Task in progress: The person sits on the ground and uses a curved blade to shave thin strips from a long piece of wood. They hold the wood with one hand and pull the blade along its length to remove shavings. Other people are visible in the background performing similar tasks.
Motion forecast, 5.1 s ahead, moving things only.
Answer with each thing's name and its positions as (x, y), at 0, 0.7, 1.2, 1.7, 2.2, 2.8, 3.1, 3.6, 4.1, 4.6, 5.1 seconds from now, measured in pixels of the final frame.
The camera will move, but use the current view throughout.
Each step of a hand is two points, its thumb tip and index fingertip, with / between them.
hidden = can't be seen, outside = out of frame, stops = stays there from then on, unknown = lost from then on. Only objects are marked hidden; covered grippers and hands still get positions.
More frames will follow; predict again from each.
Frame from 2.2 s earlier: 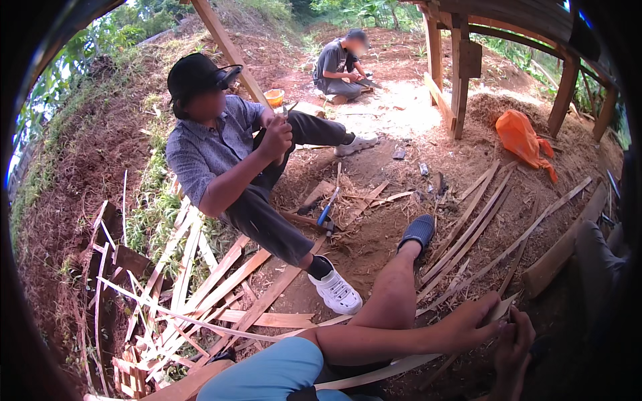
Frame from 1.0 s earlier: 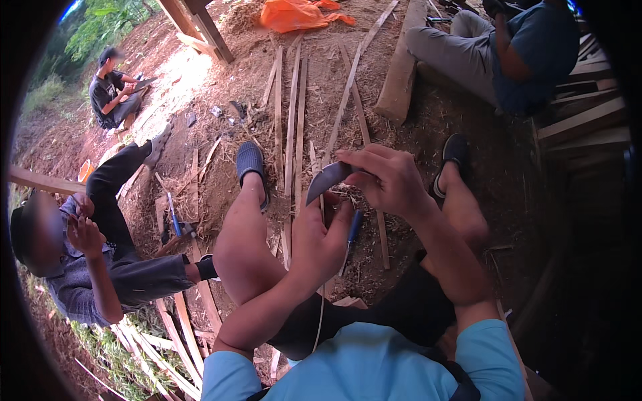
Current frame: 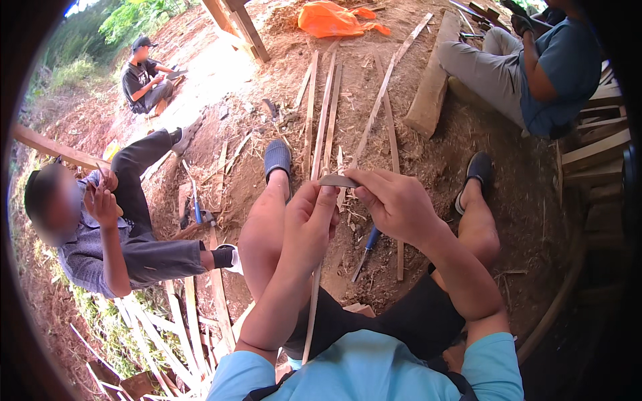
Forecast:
curved-blade knife: (344, 181) (365, 150) (361, 167) (349, 179) (356, 174) (359, 165) (382, 165) (372, 161) (359, 172) (357, 174) (368, 186)
long thin pointed wood strip: (316, 283) (335, 265) (319, 295) (321, 293) (312, 298) (311, 297) (306, 300) (306, 293) (300, 281) (305, 284) (316, 294)
left hand: (330, 186)/(340, 191) (361, 173)/(353, 165) (361, 177)/(362, 168) (362, 177)/(362, 179) (336, 164)/(347, 172) (349, 174)/(351, 171) (359, 193)/(359, 167) (336, 179)/(342, 161) (332, 183)/(326, 167) (345, 191)/(340, 181) (366, 202)/(354, 198)
right hand: (358, 190)/(352, 172) (372, 157)/(375, 130) (369, 178)/(369, 165) (360, 184)/(357, 176) (369, 195)/(361, 169) (384, 194)/(384, 174) (402, 195)/(405, 173) (396, 193)/(397, 170) (378, 195)/(384, 183) stops

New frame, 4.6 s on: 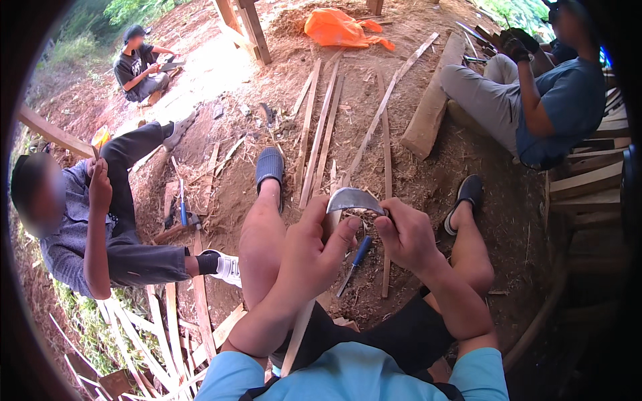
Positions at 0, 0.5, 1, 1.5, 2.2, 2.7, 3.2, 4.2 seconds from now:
curved-blade knife: (361, 199) (370, 211) (476, 127) (379, 204) (447, 134) (393, 202) (402, 199) (386, 207)
long thin pointed wood strip: (306, 309) (316, 318) (323, 334) (320, 292) (348, 311) (343, 271) (352, 281) (334, 287)
left hand: (352, 219)/(346, 207) (371, 231)/(358, 225) (401, 267)/(389, 255) (362, 219)/(348, 196) (398, 256)/(398, 239) (355, 200)/(379, 204) (365, 203)/(379, 223) (343, 193)/(364, 221)
right hand: (377, 217)/(382, 213) (376, 218)/(383, 209) (451, 147)/(455, 152) (381, 219)/(391, 206) (446, 162)/(452, 179) (408, 211)/(421, 218) (419, 204)/(432, 209) (405, 217)/(417, 223)

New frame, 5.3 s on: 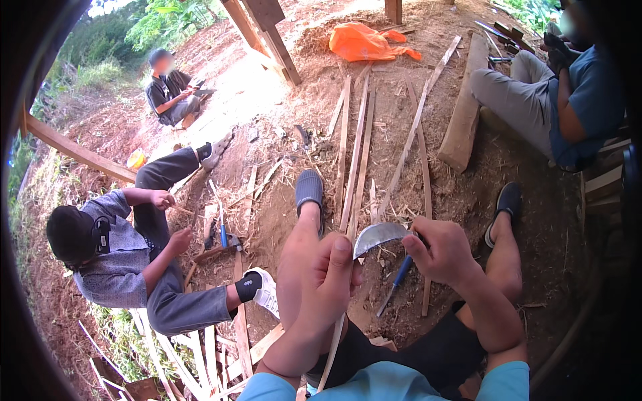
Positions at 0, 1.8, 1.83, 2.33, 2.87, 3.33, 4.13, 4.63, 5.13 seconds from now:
curved-blade knife: (387, 232) (390, 230) (390, 230) (391, 212) (431, 162) (422, 221) (402, 251) (413, 247) (428, 238)
long thin pointed wood strip: (339, 326) (357, 326) (357, 326) (358, 325) (369, 362) (356, 310) (362, 311) (375, 317) (379, 326)
left hand: (336, 237)/(355, 258) (361, 240)/(367, 222) (360, 239)/(368, 229) (360, 236)/(374, 243) (428, 285)/(424, 293) (365, 238)/(379, 242) (377, 246)/(372, 248) (388, 254)/(382, 256) (400, 266)/(394, 268)
right hand: (405, 238)/(422, 242) (414, 249)/(400, 226) (413, 249)/(400, 225) (415, 232)/(405, 205) (438, 198)/(437, 171) (440, 243)/(434, 216) (424, 264)/(413, 239) (435, 257)/(425, 232) (449, 243)/(440, 218)

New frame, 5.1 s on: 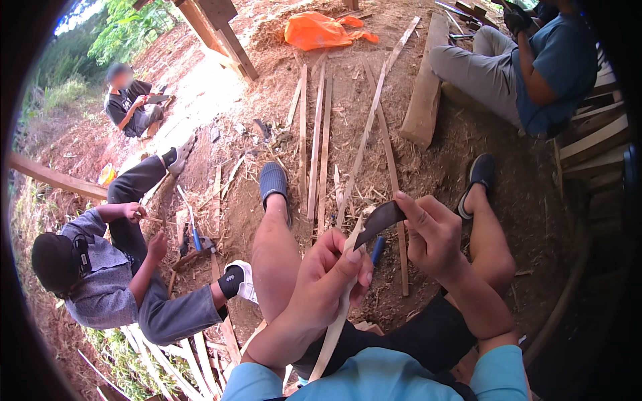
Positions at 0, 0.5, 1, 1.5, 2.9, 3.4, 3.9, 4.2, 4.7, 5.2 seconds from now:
curved-blade knife: (385, 216) (379, 202) (385, 182) (396, 107) (371, 185) (380, 197) (383, 186) (369, 201) (356, 205) (362, 207)
long thin pointed wood strip: (341, 311) (334, 315) (335, 315) (335, 279) (306, 288) (314, 287) (312, 295) (314, 289) (303, 299) (309, 302)
left hand: (353, 246)/(350, 250) (345, 238)/(344, 247) (350, 212)/(347, 221) (364, 159)/(358, 170) (317, 210)/(312, 170) (319, 209)/(323, 179) (338, 205)/(347, 201) (317, 204)/(340, 225) (309, 202)/(313, 251) (316, 203)/(314, 253)
right hand: (410, 218)/(394, 194) (406, 210)/(394, 183) (411, 207)/(403, 179) (419, 132)/(410, 107) (401, 199)/(403, 165) (409, 209)/(410, 175) (402, 209)/(398, 184) (399, 212)/(389, 187) (393, 219)/(378, 194) (401, 220)/(387, 193)

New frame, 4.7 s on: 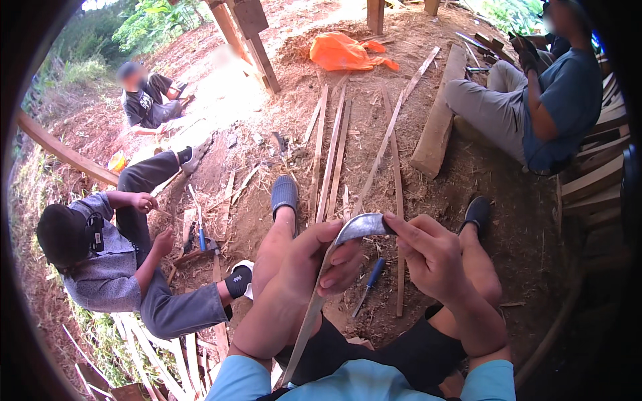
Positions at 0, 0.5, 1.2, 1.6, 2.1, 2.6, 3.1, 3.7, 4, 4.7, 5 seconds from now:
curved-blade knife: (369, 225) (374, 227) (372, 225) (371, 224) (369, 222) (366, 223) (375, 218) (381, 227) (377, 227) (379, 239) (381, 235)
long thin pointed wood strip: (316, 301) (321, 304) (319, 304) (323, 300) (324, 300) (324, 301) (335, 303) (327, 297) (336, 295) (335, 306) (337, 307)
left hand: (331, 218)/(329, 260) (337, 219)/(331, 262) (330, 223)/(330, 264) (334, 217)/(334, 260) (332, 215)/(336, 256) (327, 215)/(347, 249) (334, 218)/(356, 250) (327, 219)/(354, 234) (335, 221)/(358, 232) (347, 232)/(358, 261) (358, 243)/(365, 272)

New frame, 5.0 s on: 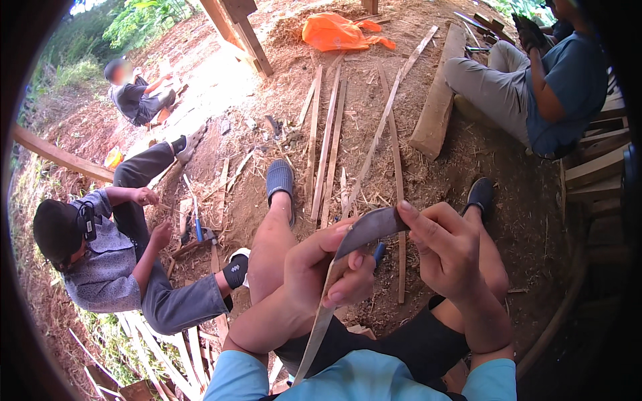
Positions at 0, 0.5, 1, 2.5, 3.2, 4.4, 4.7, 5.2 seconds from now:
curved-blade knife: (376, 224) (372, 225) (387, 201) (437, 204) (377, 220) (387, 212) (400, 191) (382, 205)
long thin pointed wood strip: (325, 308) (321, 300) (328, 299) (319, 313) (317, 287) (318, 322) (328, 313) (303, 289)
left hand: (348, 235)/(357, 267) (329, 221)/(344, 246) (343, 225)/(357, 252) (377, 246)/(374, 255) (323, 217)/(341, 219) (348, 233)/(353, 219) (373, 227)/(380, 220) (315, 201)/(333, 194)
right hand: (419, 224)/(406, 197) (408, 233)/(394, 207) (429, 208)/(423, 178) (448, 216)/(445, 192) (403, 232)/(398, 204) (416, 224)/(410, 197) (434, 196)/(433, 171) (412, 219)/(407, 198)

